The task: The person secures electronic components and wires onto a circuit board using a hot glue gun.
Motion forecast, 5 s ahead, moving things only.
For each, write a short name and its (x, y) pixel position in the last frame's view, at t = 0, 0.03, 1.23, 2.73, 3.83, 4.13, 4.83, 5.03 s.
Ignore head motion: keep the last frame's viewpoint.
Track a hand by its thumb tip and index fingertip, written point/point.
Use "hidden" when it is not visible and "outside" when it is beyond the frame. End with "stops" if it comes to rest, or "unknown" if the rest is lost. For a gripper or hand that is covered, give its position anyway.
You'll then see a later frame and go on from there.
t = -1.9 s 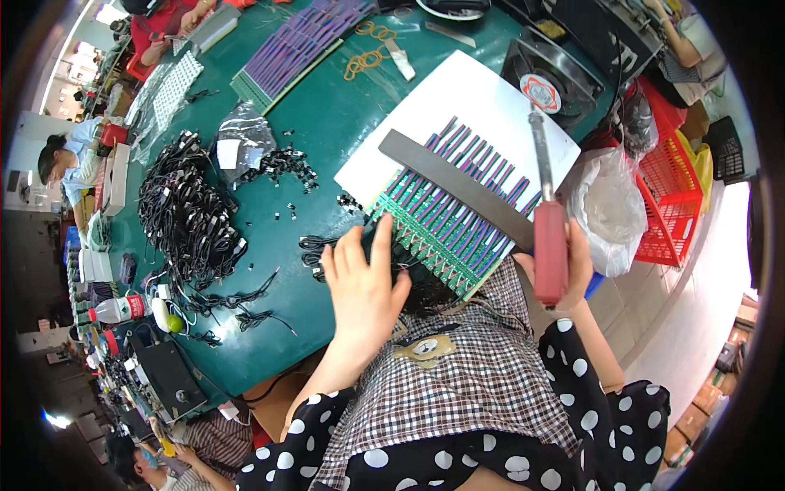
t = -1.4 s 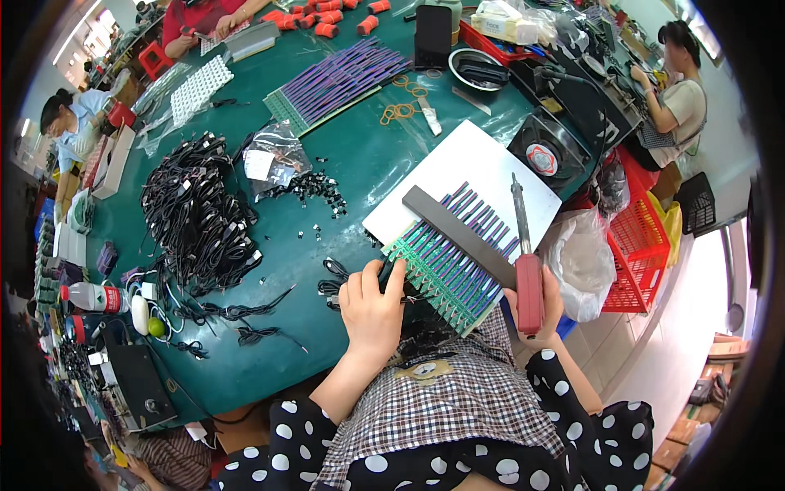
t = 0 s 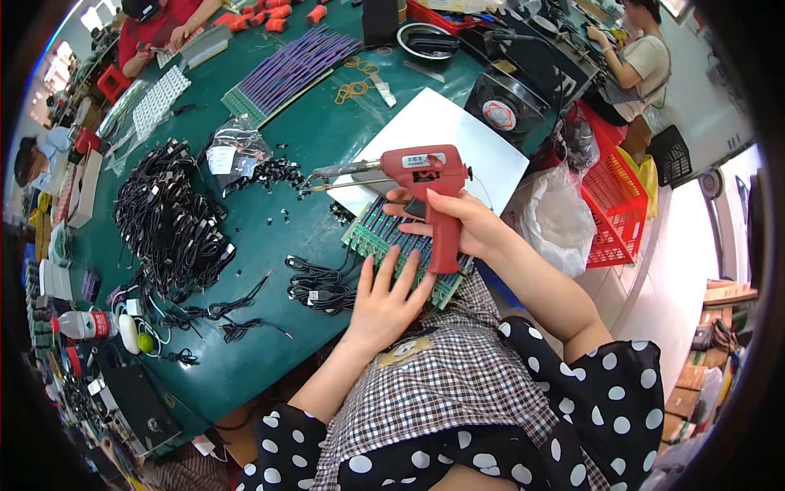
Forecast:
red soldering gun: (423, 178) (423, 175) (407, 197) (479, 218) (491, 193) (490, 199) (515, 218) (551, 241)
green circuit board with ribbon wires and black cables: (390, 249) (389, 247) (396, 251) (400, 258) (303, 484) hidden hidden hidden
dark flat metal bar: (378, 182) (377, 179) (448, 208) (419, 213) (418, 196) stops
left hand: (417, 295)/(429, 270) (419, 294)/(433, 270) (435, 307)/(408, 262) (368, 231)/(365, 233) outside (283, 381)/(272, 364) (350, 244)/(337, 233) (345, 241)/(336, 236)
right hand: (430, 190)/(402, 177) (431, 188)/(403, 175) (424, 193)/(382, 195) (479, 240)/(493, 191) (482, 219)/(499, 173) (483, 224)/(499, 179) (496, 241)/(518, 198) (513, 259)/(532, 221)

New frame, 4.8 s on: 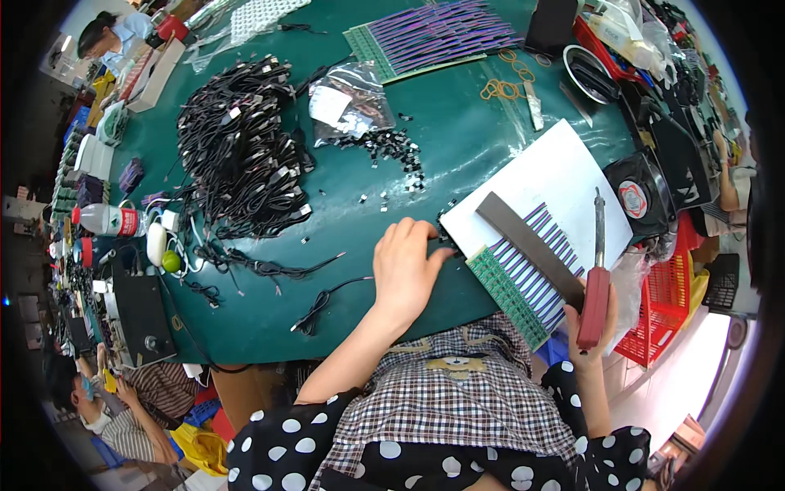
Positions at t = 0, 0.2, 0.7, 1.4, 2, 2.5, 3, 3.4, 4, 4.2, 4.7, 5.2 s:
red soldering gun: (595, 298) (613, 339) (602, 320) (607, 323) (584, 337) (576, 340) (575, 353) (585, 341) (575, 349) (600, 347) (690, 347) (679, 341)
dark flat metal bar: (534, 248) (534, 248) (534, 248) (542, 231) (541, 239) stops
small black electronic component: hidden hidden (465, 263) (445, 252) (473, 258) (474, 257) (474, 256) (473, 257) (462, 261) hidden hidden hidden
left hand: (440, 254)/(432, 238) (435, 248)/(429, 240) (462, 264)/(464, 261) (440, 247)/(442, 245) (471, 265)/(462, 241) (468, 265)/(462, 239) (469, 263)/(463, 239) (469, 264)/(461, 239) (455, 273)/(455, 258) (458, 268)/(459, 251) (433, 258)/(434, 252) (470, 288)/(476, 281)
right hand: (567, 309)/(607, 283) (574, 337)/(607, 311) (585, 346)/(576, 315) (584, 351)/(574, 317) (560, 366)/(560, 325) (547, 370)/(549, 336) (538, 375)/(552, 342) (560, 371)/(554, 343) (550, 373)/(555, 343) (574, 374)/(568, 346) (672, 334)/(675, 313) (667, 354)/(670, 324)

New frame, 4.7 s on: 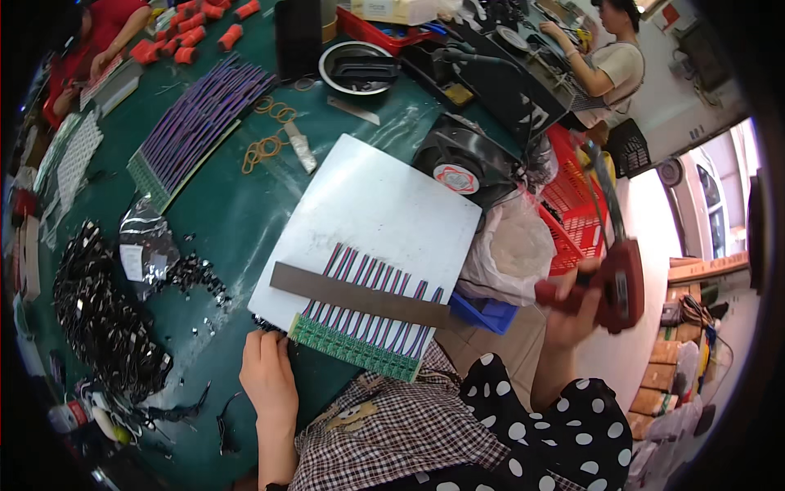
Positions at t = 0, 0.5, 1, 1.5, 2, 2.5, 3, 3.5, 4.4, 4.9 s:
red soldering gun: (617, 280) (599, 279) (496, 349) (491, 350) (488, 353) (496, 354) (501, 347) (497, 341) stops
small black electronic component: hidden (331, 357) (330, 343) (324, 339) (321, 338) (322, 338) (321, 337) hidden hidden hidden
left hand: (283, 342)/(280, 338) (321, 360)/(324, 350) (326, 345)/(306, 331) (328, 343)/(311, 331) (324, 341)/(309, 330) (322, 340)/(308, 330) (322, 341)/(306, 330) (308, 353)/(289, 341) (293, 349)/(282, 339) (285, 353)/(282, 344)
right hand: (584, 281)/(578, 254) (590, 303)/(579, 263) (479, 387)/(466, 366) (474, 389)/(464, 353) (471, 393)/(463, 345) (473, 393)/(468, 347) (477, 389)/(464, 357) (488, 379)/(463, 346) (481, 378)/(458, 344) (481, 377)/(457, 346)

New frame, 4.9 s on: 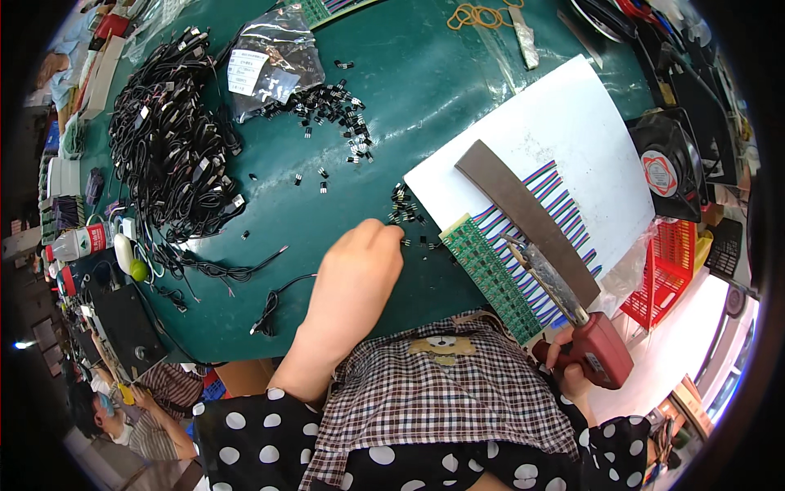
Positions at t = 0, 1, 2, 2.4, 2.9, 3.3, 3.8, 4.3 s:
red soldering gun: (595, 346) (588, 350) (576, 347) (576, 348) (569, 350) (577, 349) (582, 349) (587, 348)
small black electronic component: (402, 236) (444, 264) (450, 255) (450, 255) (450, 254) (450, 255) (451, 254) hidden
left hand: (392, 253)/(394, 241) (439, 264)/(433, 260) (446, 258)/(435, 246) (447, 258)/(435, 245) (447, 258)/(436, 246) (446, 257)/(435, 248) (436, 258)/(424, 231) (430, 263)/(427, 239)
right hand: (573, 376)/(556, 329) (559, 385)/(548, 343) (542, 372)/(542, 346) (531, 370)/(539, 356) (537, 377)/(554, 327) (542, 372)/(545, 346) (550, 378)/(547, 343) (560, 380)/(551, 336)

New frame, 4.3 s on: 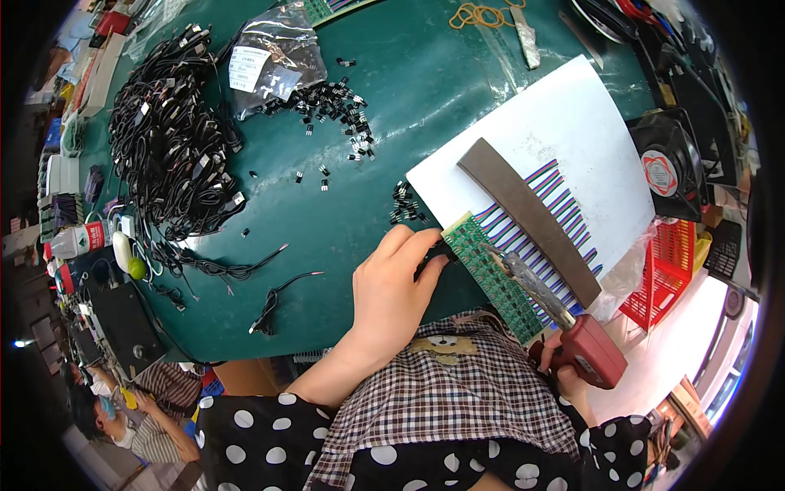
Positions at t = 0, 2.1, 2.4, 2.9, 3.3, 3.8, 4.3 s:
red soldering gun: (589, 347) (583, 347) (575, 349) (572, 351) (570, 352) (574, 353) (584, 354)
left hand: (432, 261)/(430, 237) (451, 267)/(443, 243) stops
right hand: (562, 379)/(552, 335) (552, 379)/(545, 341) (539, 381)/(557, 325) (537, 379)/(556, 328) (533, 380)/(553, 329) (536, 379)/(559, 328) (545, 384)/(552, 337)

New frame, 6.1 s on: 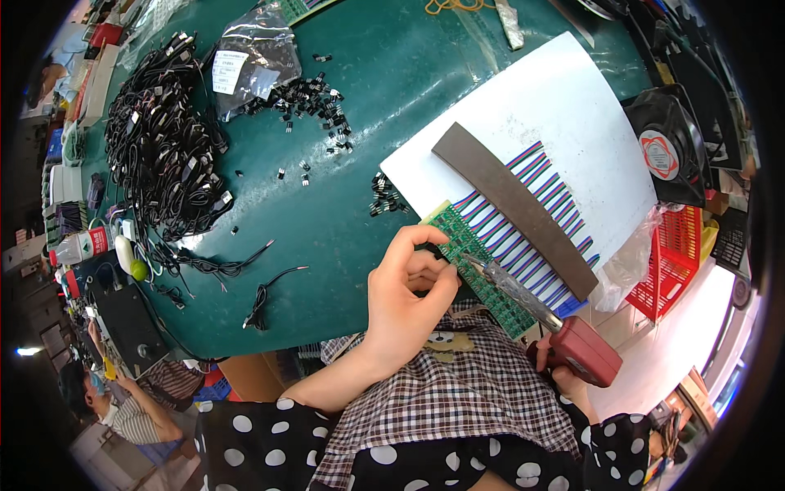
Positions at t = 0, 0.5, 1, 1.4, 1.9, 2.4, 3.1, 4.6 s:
small black electronic component: hidden hidden hidden hidden hidden (432, 266) (455, 272) hidden
left hand: (448, 272)/(442, 239) (441, 269)/(436, 233) (442, 269)/(437, 234) (444, 268)/(438, 232) (381, 241)/(367, 216) (418, 265)/(420, 255) (450, 276)/(448, 256) (407, 254)/(401, 248)
right hand: (550, 377)/(544, 341) (541, 378)/(560, 319) (536, 378)/(553, 326) (541, 379)/(548, 337) (560, 377)/(545, 344) (560, 378)/(547, 344) (547, 381)/(559, 328) (570, 384)/(561, 335)

